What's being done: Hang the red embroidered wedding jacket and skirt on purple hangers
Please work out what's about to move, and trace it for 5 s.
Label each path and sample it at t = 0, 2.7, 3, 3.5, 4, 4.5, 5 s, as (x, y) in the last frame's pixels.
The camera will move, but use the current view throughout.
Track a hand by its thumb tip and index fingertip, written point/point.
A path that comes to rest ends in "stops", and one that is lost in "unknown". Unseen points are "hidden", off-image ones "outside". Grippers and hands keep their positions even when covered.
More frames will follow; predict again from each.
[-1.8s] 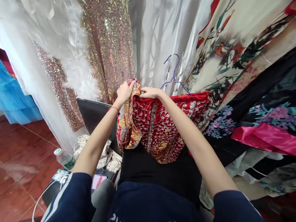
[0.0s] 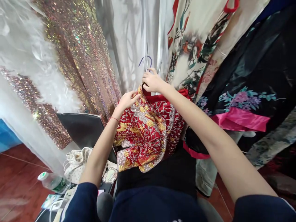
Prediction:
red and gold embroidered jacket: (141, 133) (123, 120) (123, 121) (116, 115) (113, 119) (117, 119) (130, 109)
red embroidered skirt: (171, 123) (157, 126) (157, 126) (158, 127) (154, 126) (155, 128) (162, 129)
purple wire hanger: (148, 71) (150, 79) stops
right hand: (143, 83)/(142, 83) (156, 94)/(163, 94) (157, 94)/(162, 94) (158, 88)/(163, 89) (169, 95)/(171, 96) (185, 90)/(181, 91) (191, 92)/(185, 91)

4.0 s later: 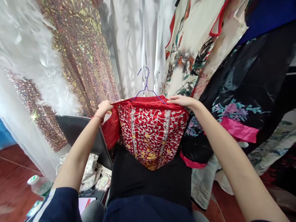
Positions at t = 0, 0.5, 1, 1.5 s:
red and gold embroidered jacket: (111, 123) (115, 124) (128, 115) (133, 115)
red embroidered skirt: (150, 133) (151, 134) (158, 136) (159, 139)
left hand: (113, 107)/(113, 106) (117, 108)/(114, 108) (163, 111)/(159, 106) (172, 108)/(169, 107)
right hand: (165, 103)/(168, 104) (180, 100)/(177, 100) (185, 102)/(180, 100) (188, 103)/(183, 102)

